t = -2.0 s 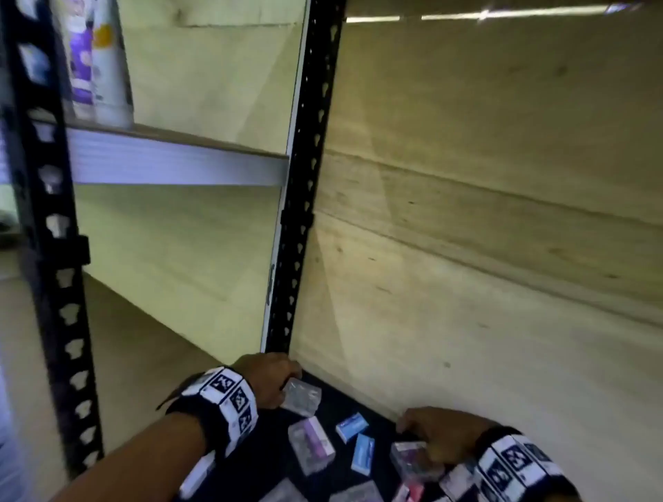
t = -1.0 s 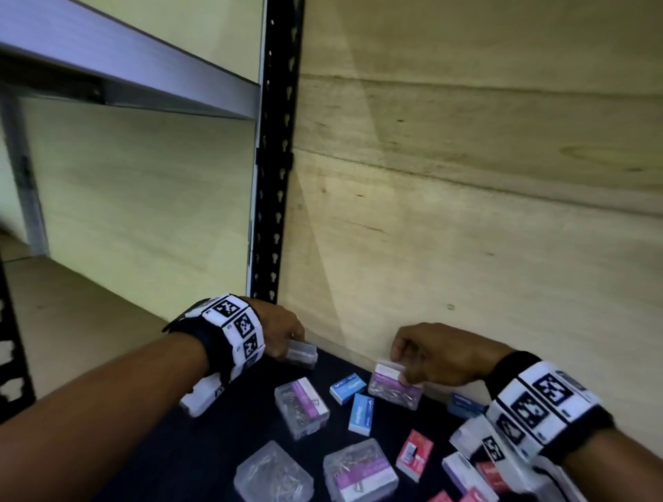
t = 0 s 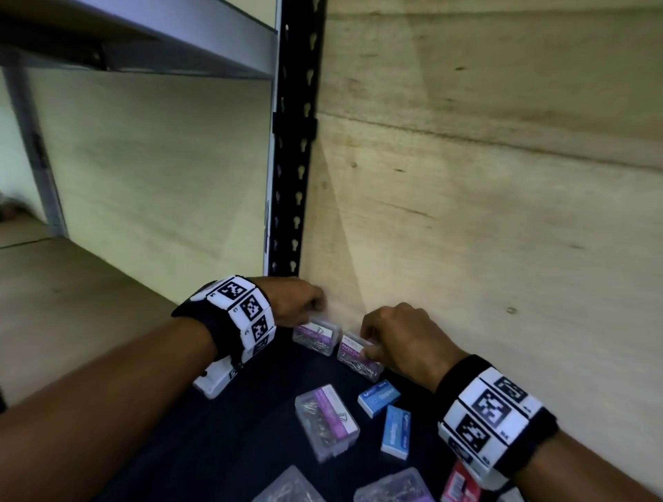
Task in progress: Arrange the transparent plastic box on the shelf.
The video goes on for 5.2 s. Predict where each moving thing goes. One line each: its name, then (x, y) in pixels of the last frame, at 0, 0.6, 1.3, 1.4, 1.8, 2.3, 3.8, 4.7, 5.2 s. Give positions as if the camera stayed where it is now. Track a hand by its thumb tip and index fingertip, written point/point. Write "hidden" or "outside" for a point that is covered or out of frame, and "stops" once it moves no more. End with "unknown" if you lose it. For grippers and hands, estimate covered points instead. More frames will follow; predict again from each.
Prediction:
clear paper clip box with purple label: (326, 421) (326, 421) (309, 412) (305, 408) (292, 363) (297, 354) (300, 359) stops
clear paper clip box with purple label: (394, 489) (394, 489) (400, 493) (403, 497) (366, 400) (346, 361) stops
clear paper clip box with purple label: (289, 487) (289, 487) (289, 487) (289, 487) (289, 487) (289, 487) (289, 487) (323, 474) (326, 452)
left hand: (308, 316)/(321, 306) (320, 401)/(354, 378) (287, 430)/(306, 388) (283, 424)/(301, 384) (279, 372)/(287, 345) (284, 357)/(295, 330) outside/(323, 458) outside/(344, 499) (349, 448)/(343, 443)
right hand: (360, 355)/(363, 337) (394, 456)/(381, 436) outside/(400, 490) outside/(397, 487) (366, 421)/(360, 390) (335, 368)/(328, 340) (488, 491)/(511, 474) outside outside

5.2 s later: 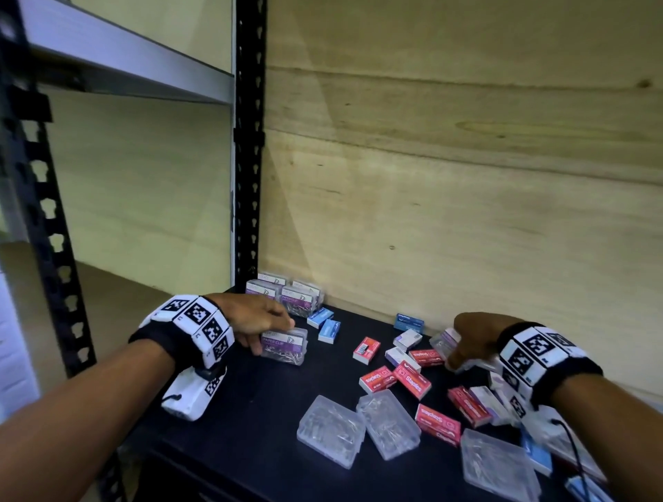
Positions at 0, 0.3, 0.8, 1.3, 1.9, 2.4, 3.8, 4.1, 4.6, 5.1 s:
clear paper clip box with purple label: (284, 346) (280, 340) (249, 313) (248, 308) stops
clear paper clip box with purple label: (452, 348) (442, 337) (324, 320) (291, 320) (292, 312) stops
clear paper clip box with purple label: (331, 431) (331, 431) (331, 431) (331, 431) (331, 431) (331, 431) (314, 383) (313, 380) (269, 359) (230, 329)
clear paper clip box with purple label: hidden hidden hidden hidden hidden (499, 361) (487, 360) (473, 342) (378, 328) (293, 339)
left hand: (295, 325)/(293, 329) (272, 342)/(274, 331) (241, 310)/(246, 302) (241, 304)/(247, 293) (235, 309)/(234, 281) (334, 401)/(337, 376) (312, 372)/(315, 371) (316, 384)/(321, 372) (258, 363)/(268, 348) (214, 325)/(227, 315)
right hand: (444, 366)/(463, 343) (447, 349)/(452, 329) (331, 323)/(338, 314) (298, 321)/(307, 312) (332, 311)/(339, 296) (463, 348)/(473, 331) (488, 365)/(470, 343) (464, 335)/(448, 333) (372, 337)/(370, 331) (288, 342)/(303, 333)

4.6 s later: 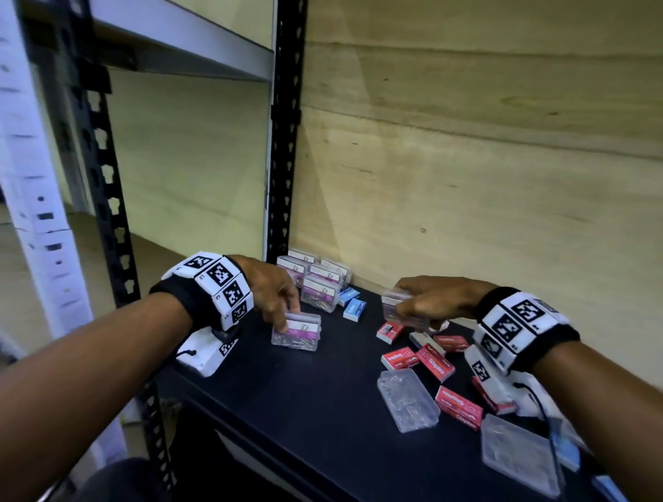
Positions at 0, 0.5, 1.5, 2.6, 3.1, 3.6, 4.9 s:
clear paper clip box with purple label: (296, 331) (260, 300) (267, 292) hidden hidden hidden (267, 291)
clear paper clip box with purple label: (404, 308) (318, 312) (308, 304) stops
small blue staple box: (347, 296) (347, 296) (347, 296) (347, 296) (347, 296) (360, 298) (388, 308)
small blue staple box: (354, 309) hidden hidden (376, 315) (398, 317) stops
left hand: (286, 332)/(295, 319) (247, 295)/(258, 286) (255, 296)/(265, 275) (338, 288)/(336, 282) (342, 287)/(341, 281) (338, 288)/(338, 282) (394, 423)/(431, 400)
right hand: (398, 317)/(396, 311) (315, 315)/(330, 309) (311, 315)/(322, 297) (378, 319)/(372, 307) (377, 299)/(369, 294) (380, 295)/(359, 293) (514, 488)/(493, 417)

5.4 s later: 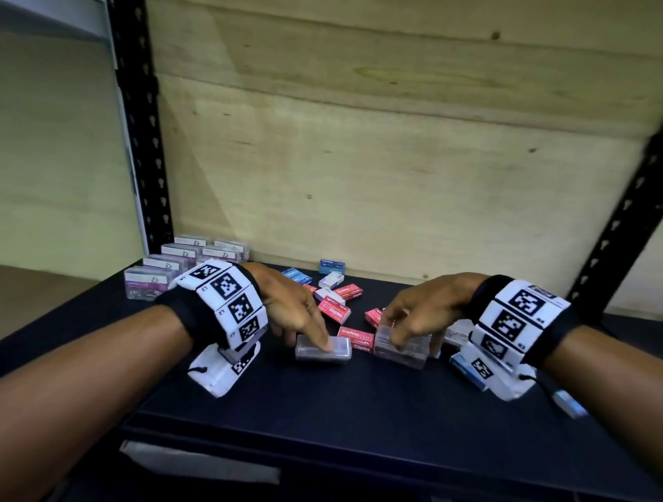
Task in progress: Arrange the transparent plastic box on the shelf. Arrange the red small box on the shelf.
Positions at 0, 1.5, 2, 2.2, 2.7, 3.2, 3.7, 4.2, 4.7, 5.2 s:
clear paper clip box with purple label: (323, 349) (127, 307) (124, 297) (126, 296) (142, 279) stops
clear paper clip box with purple label: (402, 346) (218, 311) (204, 308) (201, 307) (207, 312) stops
small blue staple box: (293, 274) (293, 274) (293, 274) (293, 274) (293, 274) (293, 274) (293, 274) (286, 276) (287, 275) (303, 262)
small blue staple box: (302, 279) (302, 279) (302, 279) (302, 279) (302, 279) (302, 279) (302, 279) (302, 279) (304, 279) (349, 264)
left hand: (334, 348)/(332, 351) (116, 312)/(138, 297) (119, 301)/(137, 284) (112, 294)/(133, 278) (215, 258)/(218, 249) (288, 265)/(280, 262) (281, 272)/(274, 264) (282, 277)/(274, 273) (284, 276)/(278, 269) (319, 265)/(299, 246)
right hand: (397, 346)/(389, 348) (206, 310)/(213, 298) (192, 307)/(203, 297) (190, 307)/(204, 297) (288, 271)/(295, 266) (341, 275)/(340, 270) (319, 277)/(304, 274) (311, 279)/(301, 271) (315, 283)/(312, 274) (360, 270)/(359, 261)

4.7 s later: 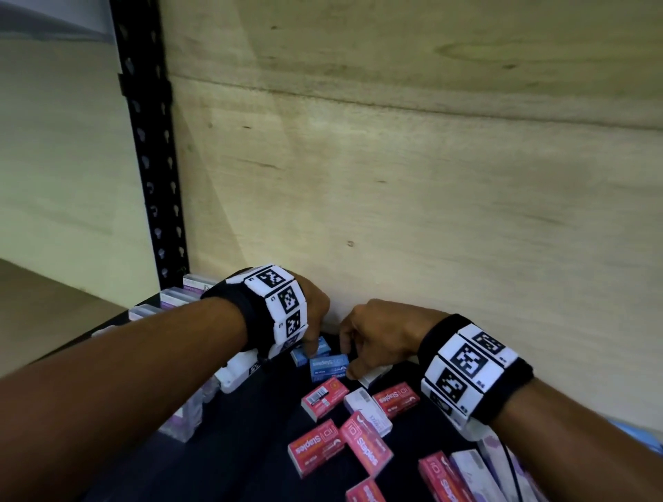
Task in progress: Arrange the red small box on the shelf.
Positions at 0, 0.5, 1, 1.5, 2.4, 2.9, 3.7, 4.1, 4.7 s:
small blue staple box: (309, 352) (329, 345) (467, 405) (472, 401) hidden hidden hidden hidden hidden
small blue staple box: (329, 366) (399, 359) (571, 416) (588, 427) hidden hidden hidden hidden hidden
small blue staple box: (373, 341) (373, 341) (373, 341) (373, 341) (373, 341) (371, 345) (448, 403) (451, 414) (451, 414)
small white and purple box: (375, 374) (375, 374) (375, 374) (375, 374) (375, 374) (375, 374) (375, 374) (375, 374) (420, 388)
small red staple box: (324, 398) (324, 398) hidden hidden (326, 397) (325, 396) (326, 395) (325, 396) (331, 385)
left hand: (308, 347)/(295, 344) (354, 348)/(326, 321) (479, 411)/(452, 373) (477, 408)/(451, 379) (313, 407)/(292, 386) (325, 410)/(297, 383) (326, 410)/(302, 387) (325, 415)/(304, 388) (319, 399)/(307, 375)
right hand: (345, 376)/(345, 356) (416, 373)/(417, 351) (589, 430)/(597, 409) (612, 450)/(635, 449) (371, 440)/(401, 435) (388, 348)/(393, 331) (459, 398)/(487, 399) (386, 367)/(374, 349) (411, 389)/(428, 374)

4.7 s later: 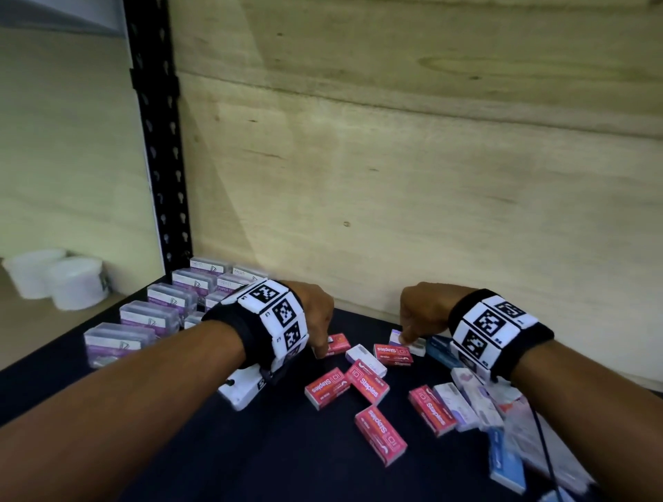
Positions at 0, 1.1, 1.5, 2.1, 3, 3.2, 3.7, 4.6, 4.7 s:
small red staple box: (334, 345) (332, 340) (330, 328) (328, 312) (328, 312) (339, 308) (340, 304) (336, 310) (336, 310)
small red staple box: (367, 382) (367, 382) (367, 381) (362, 348) (369, 320) stops
right hand: (400, 343)/(413, 332) (361, 378)/(375, 368) (363, 384)/(364, 367) (363, 347)/(361, 343) (377, 328)/(382, 315) (378, 326)/(383, 315) (378, 322)/(382, 309) (413, 372)/(392, 346) (414, 373)/(390, 342)

